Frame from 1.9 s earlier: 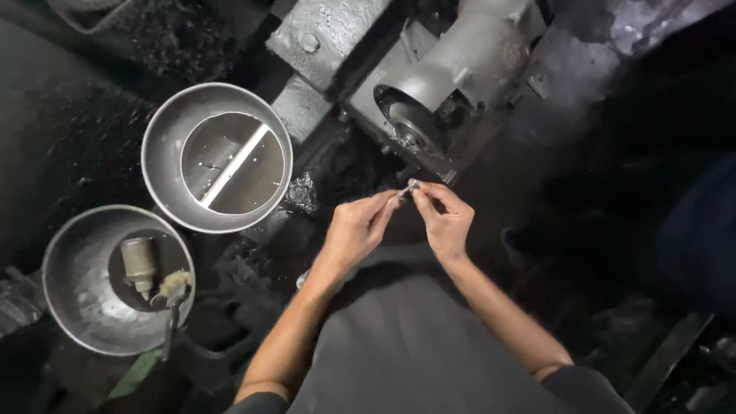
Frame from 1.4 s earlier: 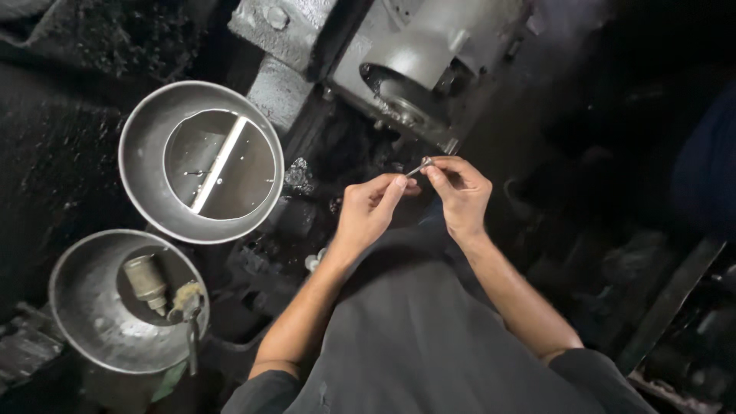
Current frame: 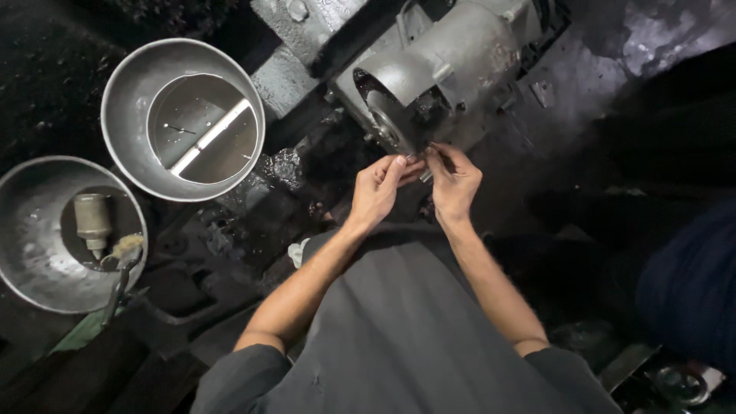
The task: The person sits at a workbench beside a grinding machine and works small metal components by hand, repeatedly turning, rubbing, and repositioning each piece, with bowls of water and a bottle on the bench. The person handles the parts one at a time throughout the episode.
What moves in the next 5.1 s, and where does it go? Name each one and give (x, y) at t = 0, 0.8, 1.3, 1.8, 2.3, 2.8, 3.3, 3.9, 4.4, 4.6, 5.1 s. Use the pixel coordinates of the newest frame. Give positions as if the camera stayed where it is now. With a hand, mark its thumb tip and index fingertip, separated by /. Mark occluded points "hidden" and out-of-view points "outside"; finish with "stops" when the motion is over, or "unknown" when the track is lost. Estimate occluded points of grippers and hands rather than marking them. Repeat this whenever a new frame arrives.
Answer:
small metal pin with head: (416, 159) (408, 161) (403, 158) (412, 160) (409, 160) (404, 159) (399, 176) (408, 163) (407, 158) stops
left hand: (399, 159)/(414, 157) (391, 162)/(405, 161) (390, 159)/(403, 159) (400, 166)/(414, 166) (393, 168)/(409, 163) (387, 164)/(402, 162) (383, 185)/(392, 181) (391, 167)/(407, 165) (391, 164)/(407, 161) (392, 160)/(408, 158) (386, 162)/(402, 160)
right hand: (429, 152)/(432, 144) (420, 159)/(423, 154) (416, 157)/(420, 151) (429, 160)/(430, 155) (423, 157)/(423, 153) (416, 158)/(417, 157) (413, 176)/(414, 171) (423, 158)/(424, 154) (421, 156)/(422, 153) (422, 153)/(424, 150) (418, 156)/(419, 155)

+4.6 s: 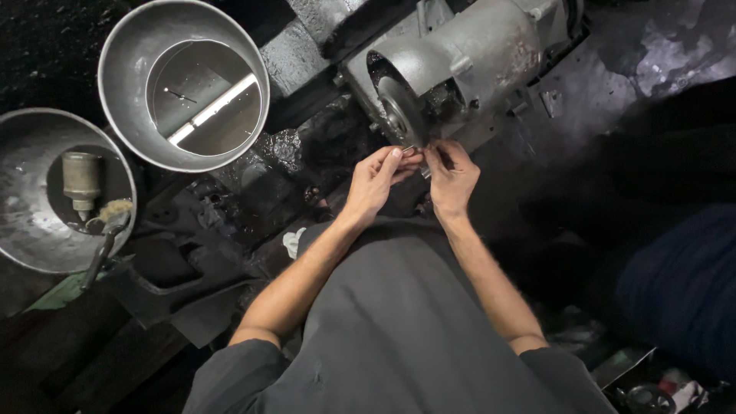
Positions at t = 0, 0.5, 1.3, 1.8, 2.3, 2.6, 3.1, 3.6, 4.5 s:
small metal pin with head: (412, 149) (406, 151) (407, 168) (421, 153) (411, 152) (409, 150) (407, 151) (408, 151) (368, 181)
left hand: (396, 151)/(412, 152) (390, 153)/(407, 152) (392, 178)/(397, 169) (406, 156)/(421, 160) (398, 159)/(413, 154) (396, 159)/(411, 154) (393, 156)/(407, 152) (391, 154)/(406, 151) (351, 187)/(357, 179)
right hand: (428, 148)/(430, 145) (422, 151)/(424, 150) (419, 172)/(421, 164) (433, 151)/(436, 144) (425, 148)/(428, 143) (423, 147)/(426, 144) (421, 149)/(425, 143) (420, 148)/(423, 144) (380, 188)/(382, 180)

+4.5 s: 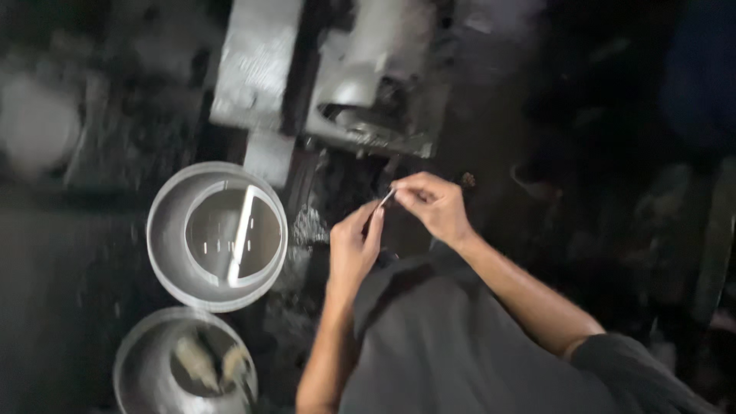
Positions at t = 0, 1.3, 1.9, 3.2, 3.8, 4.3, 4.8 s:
small metal pin with head: (388, 197) (506, 204) (423, 192) (387, 151) stops
left hand: (379, 210)/(379, 202) (502, 216)/(502, 223) (417, 204)/(418, 201) (381, 163)/(387, 153) (378, 158)/(385, 152) stops
right hand: (401, 195)/(397, 187) (515, 203)/(505, 185) (432, 187)/(423, 173) (395, 139)/(395, 135) stops

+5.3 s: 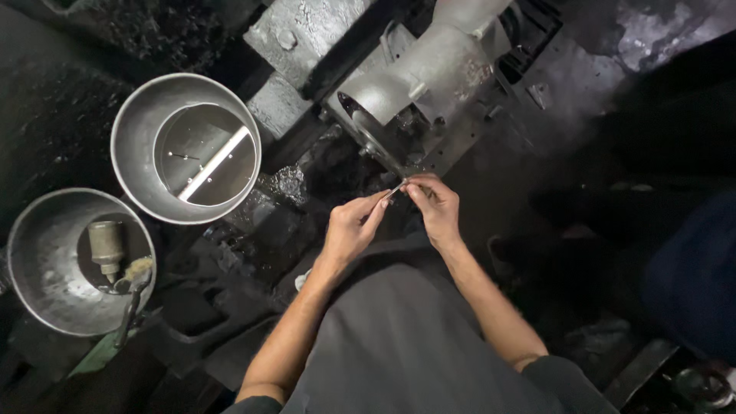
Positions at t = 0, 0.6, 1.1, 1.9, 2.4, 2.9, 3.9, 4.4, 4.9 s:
small metal pin with head: (396, 190) (404, 169) (395, 169) (401, 190) (404, 186) (405, 173) (398, 188) (400, 191) (401, 182)
left hand: (384, 202)/(386, 192) (389, 176)/(404, 169) (379, 177)/(393, 170) (385, 201)/(390, 192) (391, 197)/(393, 186) (388, 178)/(403, 175) (382, 196)/(390, 190) (387, 201)/(392, 196) (390, 190)/(400, 187)
right hand: (410, 188)/(408, 181) (415, 162)/(415, 155) (407, 166)/(408, 160) (421, 192)/(424, 177) (421, 184)/(430, 164) (418, 167)/(429, 151) (420, 187)/(434, 183) (433, 193)/(448, 180) (418, 182)/(437, 170)

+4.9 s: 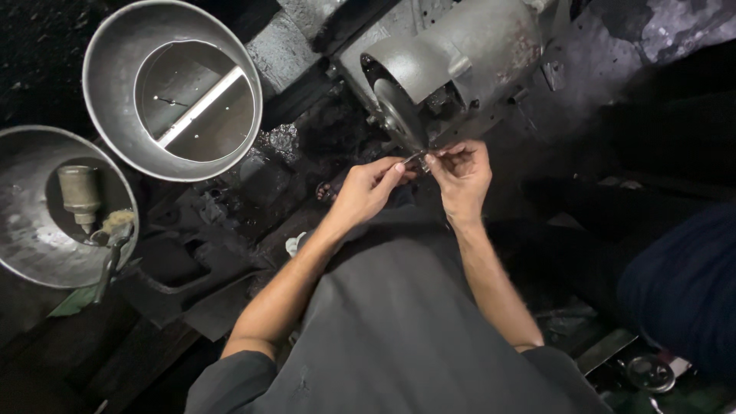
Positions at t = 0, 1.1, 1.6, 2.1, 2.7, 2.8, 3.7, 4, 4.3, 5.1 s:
small metal pin with head: (413, 158) (409, 155) (411, 174) (420, 153) (415, 151) (413, 152) (425, 152) (426, 150) (419, 149) (414, 171)
left hand: (401, 165)/(411, 163) (397, 156)/(411, 155) (396, 184)/(398, 174) (407, 158)/(421, 160) (402, 155)/(416, 153) (402, 156)/(414, 154) (409, 153)/(427, 154) (412, 154)/(428, 150) (407, 153)/(423, 148) (402, 181)/(404, 171)
right hand: (430, 159)/(452, 149) (423, 155)/(445, 151) (435, 178)/(436, 171) (435, 151)/(439, 145) (428, 152)/(432, 146) (426, 154)/(428, 149) (439, 148)/(441, 143) (438, 146)/(441, 140) (431, 143)/(434, 137) (428, 175)/(428, 169)

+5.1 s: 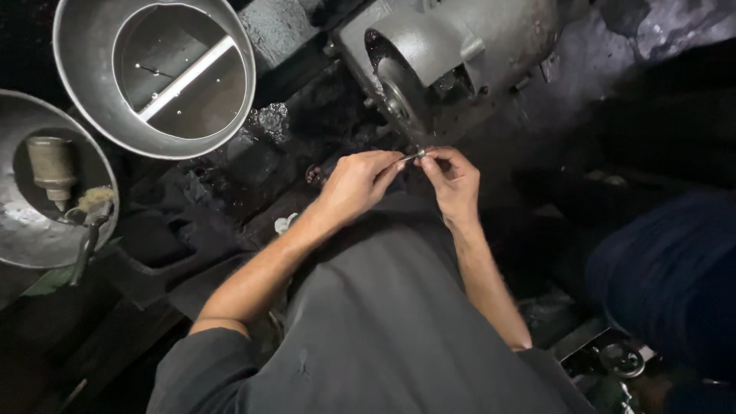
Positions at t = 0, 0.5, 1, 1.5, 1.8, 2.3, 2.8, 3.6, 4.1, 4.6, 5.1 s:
small metal pin with head: (412, 156) (423, 136) (417, 133) (405, 152) (421, 144) (414, 136) (410, 157) (427, 134) (412, 155) (409, 157) (406, 139)
left hand: (399, 167)/(402, 157) (411, 135)/(424, 146) (403, 136)/(419, 138) (389, 165)/(393, 157) (413, 152)/(419, 152) (403, 142)/(414, 140) (397, 172)/(399, 160) (412, 142)/(427, 137) (392, 166)/(406, 163) (399, 165)/(400, 154) (394, 146)/(393, 134)
right hand: (424, 161)/(425, 155) (439, 132)/(442, 126) (433, 131)/(433, 126) (421, 156)/(421, 148) (437, 143)/(437, 138) (432, 133)/(431, 127) (424, 158)/(424, 152) (444, 129)/(445, 125) (425, 159)/(426, 152) (404, 162)/(397, 149) (403, 143)/(394, 137)

